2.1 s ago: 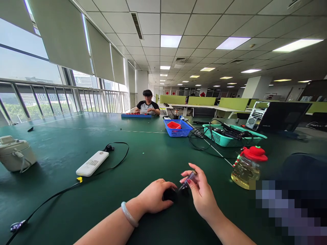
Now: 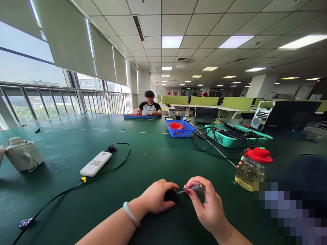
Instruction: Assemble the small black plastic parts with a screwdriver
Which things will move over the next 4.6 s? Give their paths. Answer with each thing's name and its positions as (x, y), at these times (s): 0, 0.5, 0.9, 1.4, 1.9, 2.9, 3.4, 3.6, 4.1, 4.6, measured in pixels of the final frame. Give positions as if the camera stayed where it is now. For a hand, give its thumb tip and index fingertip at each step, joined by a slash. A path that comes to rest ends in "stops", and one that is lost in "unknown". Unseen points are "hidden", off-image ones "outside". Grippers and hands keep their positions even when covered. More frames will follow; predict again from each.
clear-handled screwdriver: (192, 189) (186, 188) (213, 177) (205, 179) (200, 180) stops
round black plastic housing: (171, 195) (172, 194) (172, 197) (171, 194) (173, 195) (178, 198) (178, 194) (175, 199) (103, 190) (87, 193)
small black plastic insert: (188, 192) (188, 192) (188, 192) (188, 192) (186, 192) (181, 194) hidden hidden hidden hidden
left hand: (173, 205)/(179, 190) (173, 203)/(179, 193) (168, 187)/(178, 178) (162, 190)/(169, 186) (175, 194)/(177, 182) (187, 208)/(184, 186) (182, 201)/(185, 198) (174, 205)/(179, 200) (103, 193)/(109, 188) (77, 179)/(83, 174)
right hand: (190, 189)/(189, 181) (181, 189)/(179, 183) (215, 170)/(220, 165) (206, 169)/(208, 164) (200, 171)/(201, 165) (201, 174)/(202, 167) (203, 172)/(204, 165) (204, 172)/(205, 166) (203, 173)/(203, 166) (203, 173)/(202, 165)

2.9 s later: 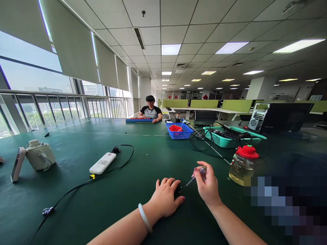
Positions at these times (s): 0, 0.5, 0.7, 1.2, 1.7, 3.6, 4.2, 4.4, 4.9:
round black plastic housing: (176, 191) (177, 188) (174, 192) (110, 185) (97, 188) (97, 188) (98, 186) stops
left hand: (184, 199)/(182, 181) (180, 194)/(183, 191) (173, 197)/(177, 193) (111, 188)/(115, 184) (89, 174)/(93, 171) (88, 201)/(91, 183) (104, 177)/(100, 181) (106, 179)/(100, 185) (104, 182)/(98, 180)
right hand: (195, 169)/(197, 163) (198, 168)/(199, 162) (198, 168)/(200, 162) (197, 168)/(198, 163) (197, 169)/(197, 162) (196, 169)/(196, 163) (196, 169)/(196, 163) (196, 169)/(196, 163) (197, 170)/(190, 163)

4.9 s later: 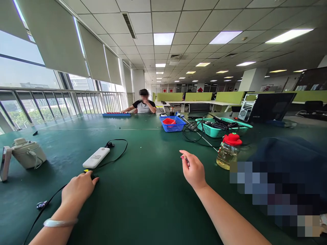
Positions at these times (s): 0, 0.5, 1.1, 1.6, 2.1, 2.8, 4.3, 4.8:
clear-handled screwdriver: (184, 158) (205, 157) (185, 160) (177, 166) (172, 169) (176, 164) (156, 195) (157, 197)
round black plastic housing: (93, 177) (97, 176) (164, 172) (164, 174) stops
left hand: (98, 175)/(92, 174) (96, 176)/(94, 174) (164, 176)/(162, 172) (166, 178)/(166, 171) (166, 178)/(165, 172) (165, 179)/(166, 171) (162, 178)/(166, 171) (162, 178)/(166, 171)
right hand: (186, 157)/(179, 152) (191, 162)/(182, 158) (183, 163)/(175, 162) (173, 165)/(172, 167) (171, 169)/(169, 169) (175, 160)/(177, 161) (157, 194)/(153, 196) (157, 197)/(153, 198)

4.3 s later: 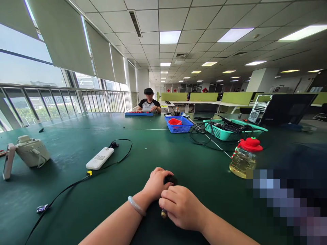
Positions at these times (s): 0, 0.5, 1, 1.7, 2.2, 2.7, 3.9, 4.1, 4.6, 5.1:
clear-handled screwdriver: (165, 206) (166, 209) (163, 213) (165, 213) (165, 212) (179, 185) (168, 209) (169, 205) (179, 191) (182, 187)
right hand: (166, 205)/(161, 207) (166, 208)/(162, 209) (163, 219)/(163, 217) (164, 210)/(164, 212) (164, 207)/(165, 211) (176, 186)/(171, 186) (166, 205)/(168, 209) (168, 203)/(167, 205) (175, 189)/(175, 195) (178, 186)/(178, 191)

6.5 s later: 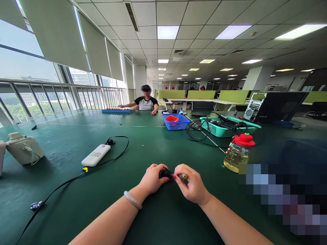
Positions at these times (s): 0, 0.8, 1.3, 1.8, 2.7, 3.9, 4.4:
clear-handled screwdriver: (179, 176) (186, 166) (184, 166) (186, 166) (183, 168) (184, 169) (180, 172)
right hand: (176, 175)/(176, 179) (187, 161)/(190, 159) (186, 162)/(189, 161) (188, 163)/(190, 162) (183, 164)/(183, 163) (183, 168)/(182, 168) (177, 169)/(177, 169)

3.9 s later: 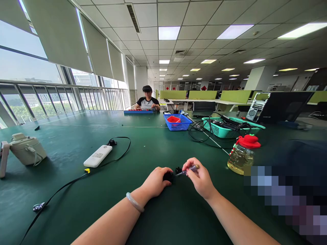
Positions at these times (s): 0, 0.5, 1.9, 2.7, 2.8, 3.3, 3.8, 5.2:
clear-handled screwdriver: (187, 171) (183, 173) (181, 176) (190, 166) (192, 165) (194, 164) (194, 166) (197, 170)
round black plastic housing: (168, 177) (167, 177) (168, 177) (169, 177) (169, 177) (169, 177) (171, 177) (151, 191)
left hand: (169, 183)/(173, 173) (170, 184)/(172, 173) (170, 184)/(171, 173) (162, 170)/(169, 163) (159, 170)/(166, 164) (160, 177)/(162, 178) (176, 182)/(175, 168) (148, 193)/(155, 192)
right hand: (186, 169)/(185, 169) (180, 171)/(181, 171) (178, 175)/(175, 176) (188, 164)/(187, 164) (192, 161)/(191, 161) (194, 158)/(195, 158) (194, 159)/(194, 160) (198, 157)/(198, 159)

